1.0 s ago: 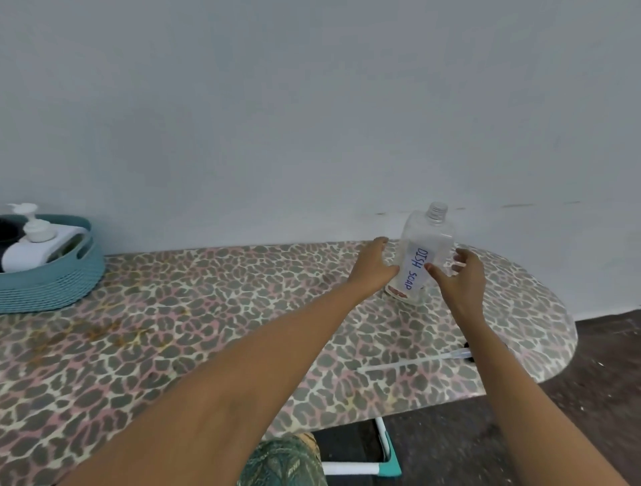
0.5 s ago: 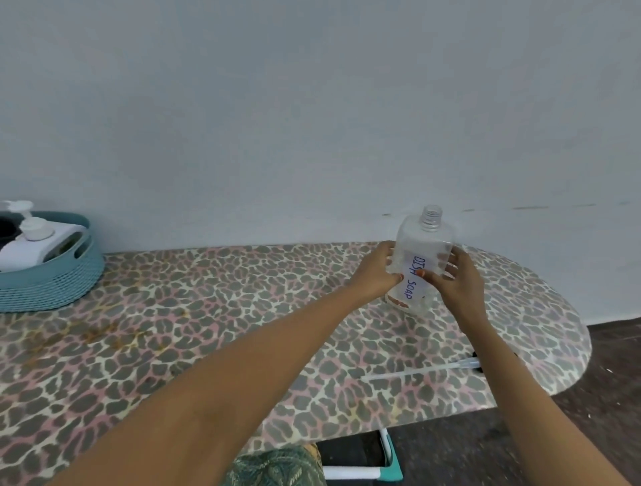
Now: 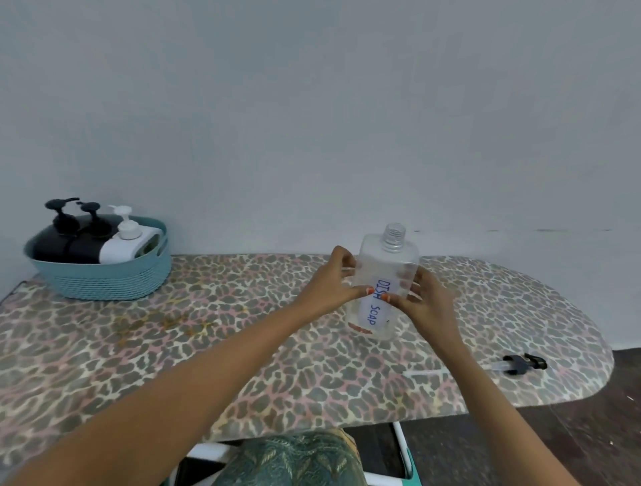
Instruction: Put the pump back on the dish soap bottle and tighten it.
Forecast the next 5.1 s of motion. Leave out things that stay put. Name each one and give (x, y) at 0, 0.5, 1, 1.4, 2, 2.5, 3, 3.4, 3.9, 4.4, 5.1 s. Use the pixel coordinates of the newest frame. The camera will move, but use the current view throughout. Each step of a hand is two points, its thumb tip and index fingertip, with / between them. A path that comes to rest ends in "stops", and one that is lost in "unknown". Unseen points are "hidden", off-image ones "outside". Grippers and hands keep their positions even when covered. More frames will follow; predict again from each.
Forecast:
clear dish soap bottle: (383, 285) (308, 303) (307, 311) stops
black pump with long tube: (513, 365) (513, 365) (513, 365) (513, 365) (510, 366) (498, 315) (456, 125) (370, 118) (305, 233) (300, 255) (304, 254)
left hand: (373, 284)/(353, 262) (301, 312)/(294, 264) (302, 321)/(289, 276) (300, 321)/(286, 275) (300, 320)/(286, 270) (299, 322)/(286, 274) stops
right hand: (380, 293)/(399, 263) (308, 316)/(325, 281) (308, 325)/(323, 287) (452, 335)/(459, 341) (509, 345)/(521, 375) (495, 306)/(498, 313) (443, 121)/(466, 117) (358, 121)/(384, 108) (300, 242)/(316, 219) (294, 266)/(309, 242) (300, 269)/(308, 239)

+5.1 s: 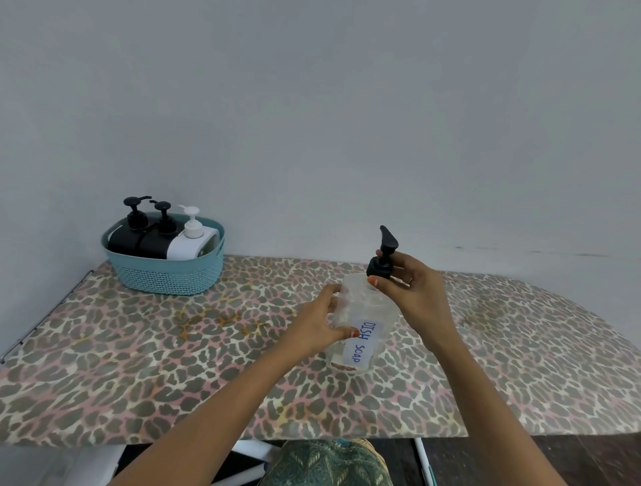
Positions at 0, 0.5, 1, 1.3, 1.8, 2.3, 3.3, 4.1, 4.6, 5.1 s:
clear dish soap bottle: (363, 323) (361, 323) (361, 321) (362, 321) (362, 321) (362, 321) (361, 322) (361, 322) (363, 322) (381, 305)
black pump with long tube: (380, 266) (380, 267) (378, 266) (379, 267) (378, 267) (379, 267) (378, 268) (378, 269) (377, 271) (397, 256)
left hand: (360, 329)/(345, 285) (361, 328)/(345, 284) (360, 329)/(345, 285) (361, 328)/(345, 285) (360, 328)/(345, 284) (361, 327)/(345, 284) (360, 329)/(345, 285) (362, 325)/(345, 285) (362, 326)/(347, 282) (374, 331)/(359, 295)
right hand: (369, 279)/(376, 250) (359, 275)/(382, 266) (368, 277)/(367, 252) (354, 271)/(388, 266) (364, 279)/(377, 262) (369, 280)/(370, 253) (359, 273)/(366, 246) (366, 272)/(373, 252) (355, 348)/(373, 309) (363, 333)/(383, 304)

